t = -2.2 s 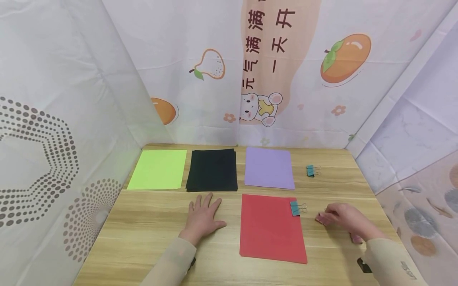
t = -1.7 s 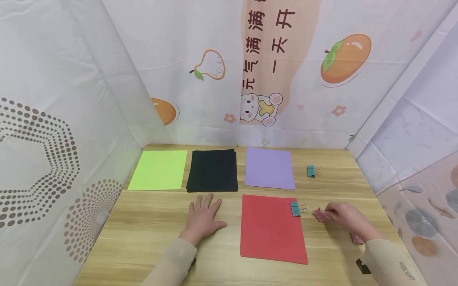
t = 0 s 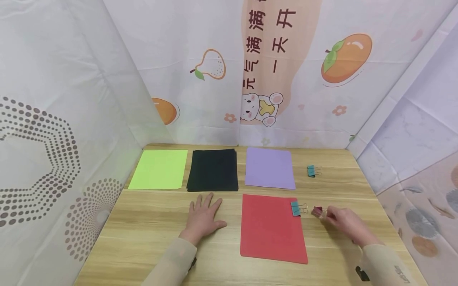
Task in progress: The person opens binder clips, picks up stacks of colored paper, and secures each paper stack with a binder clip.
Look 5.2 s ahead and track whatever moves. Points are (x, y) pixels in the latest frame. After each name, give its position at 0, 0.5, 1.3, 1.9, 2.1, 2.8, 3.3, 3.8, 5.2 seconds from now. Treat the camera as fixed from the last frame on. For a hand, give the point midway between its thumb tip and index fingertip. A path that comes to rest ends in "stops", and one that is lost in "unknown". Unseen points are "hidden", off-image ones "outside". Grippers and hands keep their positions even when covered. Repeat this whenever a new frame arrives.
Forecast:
right hand: (327, 223) (324, 226) (324, 217) (321, 214) (320, 215) (319, 220) stops

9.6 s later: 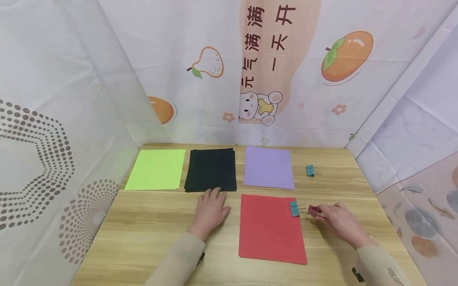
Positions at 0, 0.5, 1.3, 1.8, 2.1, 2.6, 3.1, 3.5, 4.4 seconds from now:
left hand: (225, 203) (242, 188) (254, 176) (253, 178) (254, 178) (257, 180) (257, 180) (256, 179) (252, 179)

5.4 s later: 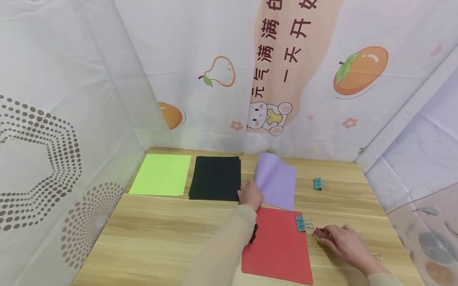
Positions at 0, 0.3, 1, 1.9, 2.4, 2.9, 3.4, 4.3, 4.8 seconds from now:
pink binder clip: (319, 233) (319, 234) (318, 233) (320, 229) (320, 227) (321, 222) (321, 218) (321, 208) (321, 198)
purple paper stack: (276, 181) (275, 181) (274, 182) (269, 171) (270, 169) (270, 173) (272, 179) (276, 186) (278, 189)
left hand: (255, 191) (255, 190) (251, 188) (243, 182) (242, 184) (242, 189) (243, 193) (245, 200) (247, 201)
right hand: (323, 240) (323, 240) (323, 240) (324, 236) (325, 235) (325, 231) (326, 228) (326, 215) (328, 208)

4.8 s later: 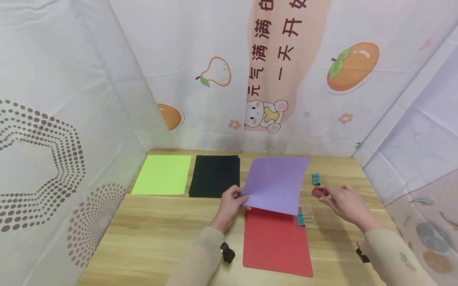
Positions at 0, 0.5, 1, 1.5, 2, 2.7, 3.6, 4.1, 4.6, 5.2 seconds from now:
pink binder clip: (318, 192) (317, 186) (316, 181) (316, 176) (317, 175) (319, 174) (320, 174) (319, 176) (320, 176) (316, 180)
purple paper stack: (276, 185) (276, 187) (277, 189) (277, 190) (278, 193) (278, 192) (278, 194) (276, 193) (278, 196) (279, 197)
left hand: (246, 198) (247, 199) (247, 201) (247, 202) (248, 203) (247, 204) stops
right hand: (325, 202) (325, 196) (322, 190) (324, 187) (324, 185) (328, 185) (329, 186) (328, 188) stops

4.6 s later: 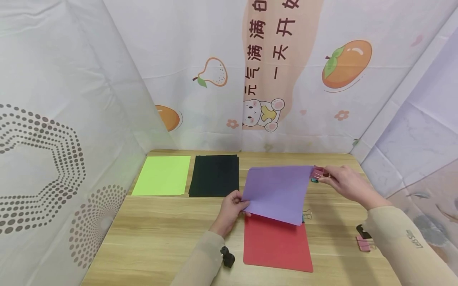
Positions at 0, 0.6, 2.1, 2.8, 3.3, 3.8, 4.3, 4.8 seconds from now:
pink binder clip: (317, 172) (313, 177) (309, 181) (307, 178) (304, 173) (294, 168) (286, 168) (281, 168)
purple paper stack: (276, 193) (278, 195) (276, 194) (275, 189) (274, 188) (269, 181) (265, 177) (263, 177)
left hand: (246, 205) (247, 205) (246, 205) (245, 203) (245, 202) (244, 198) (242, 195) (244, 191)
right hand: (325, 183) (322, 185) (314, 189) (312, 186) (309, 177) (312, 179) (314, 186) (315, 189)

